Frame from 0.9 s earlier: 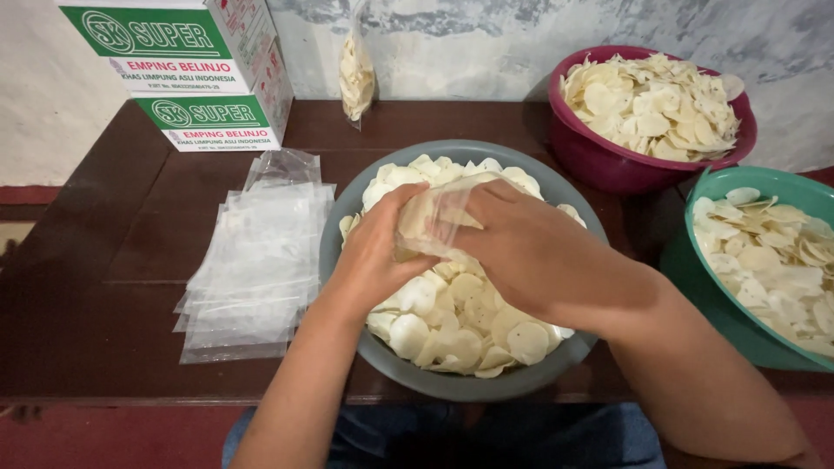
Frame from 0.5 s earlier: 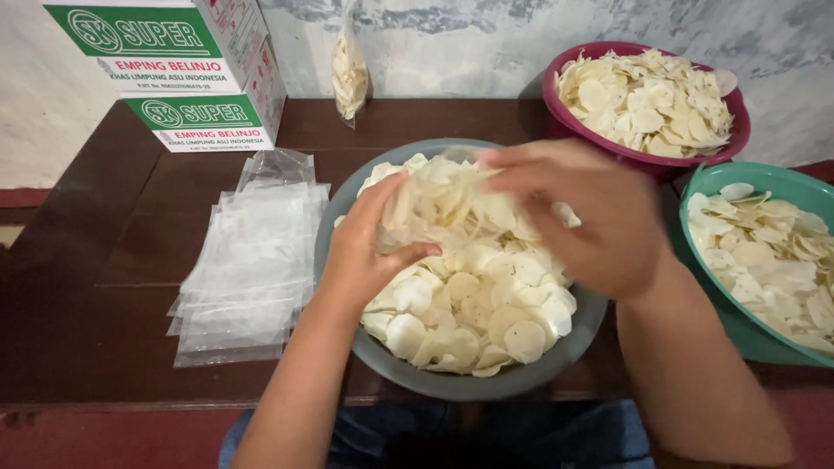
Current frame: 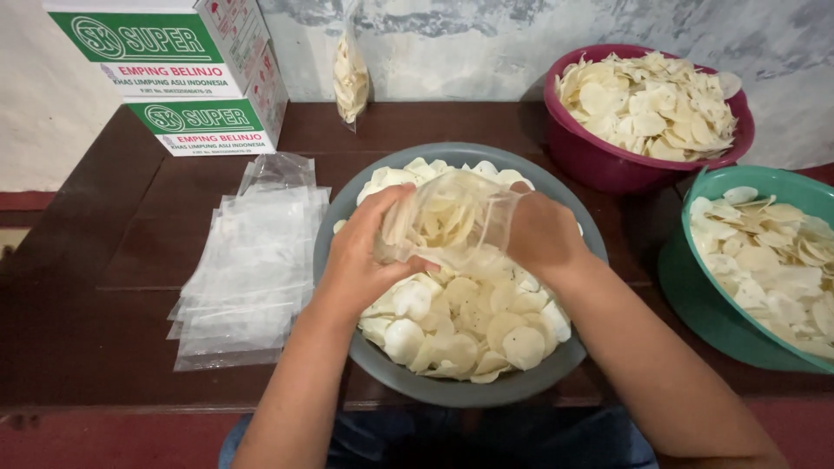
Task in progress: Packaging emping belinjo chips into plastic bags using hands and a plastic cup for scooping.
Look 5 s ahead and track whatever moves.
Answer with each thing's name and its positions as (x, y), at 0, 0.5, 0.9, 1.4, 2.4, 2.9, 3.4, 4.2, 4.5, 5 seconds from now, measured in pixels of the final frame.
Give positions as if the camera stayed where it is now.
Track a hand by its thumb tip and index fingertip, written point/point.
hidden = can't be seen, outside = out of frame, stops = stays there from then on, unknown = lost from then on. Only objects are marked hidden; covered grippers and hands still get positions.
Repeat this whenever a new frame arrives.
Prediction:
clear plastic bag partly filled with chips: (446, 219) (425, 198) (444, 221) (432, 220) (426, 212) (435, 204) (428, 194) (427, 162) (442, 169) (443, 180)
small bunch of emping chips: hidden (530, 188) (487, 211) (459, 197) hidden hidden hidden hidden hidden hidden
handful of round emping chips: hidden hidden hidden hidden hidden hidden hidden (488, 186) (552, 131) (506, 150)
left hand: (444, 269)/(409, 190) (429, 247)/(391, 180) (438, 269)/(414, 190) (439, 269)/(413, 189) (438, 254)/(399, 181) (434, 251)/(400, 174) (427, 244)/(389, 166) (436, 198)/(403, 139) (450, 219)/(418, 147) (447, 224)/(420, 154)
right hand: (480, 217)/(494, 212) (544, 186)/(539, 165) (524, 235)/(508, 206) (487, 221)/(481, 202) (539, 164)/(514, 147) (487, 229)/(503, 207) (494, 223)/(497, 208) (515, 185)/(509, 177) (593, 153)/(588, 137) (496, 187)/(500, 179)

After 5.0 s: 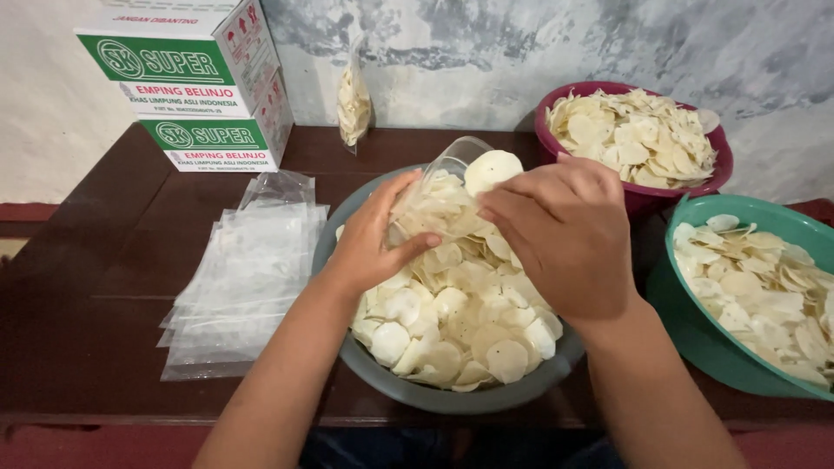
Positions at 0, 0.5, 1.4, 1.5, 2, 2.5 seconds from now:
clear plastic bag partly filled with chips: (437, 202) (438, 217) (439, 228) (442, 227) (452, 226) (452, 227)
handful of round emping chips: (493, 175) (451, 209) hidden hidden hidden hidden
left hand: (439, 243)/(416, 178) (448, 258)/(428, 184) (449, 269)/(437, 204) stops
right hand: (483, 207)/(487, 200) (472, 222)/(469, 189) (478, 216)/(486, 217) (476, 224)/(462, 208) (492, 253)/(491, 207) (505, 221)/(493, 203)

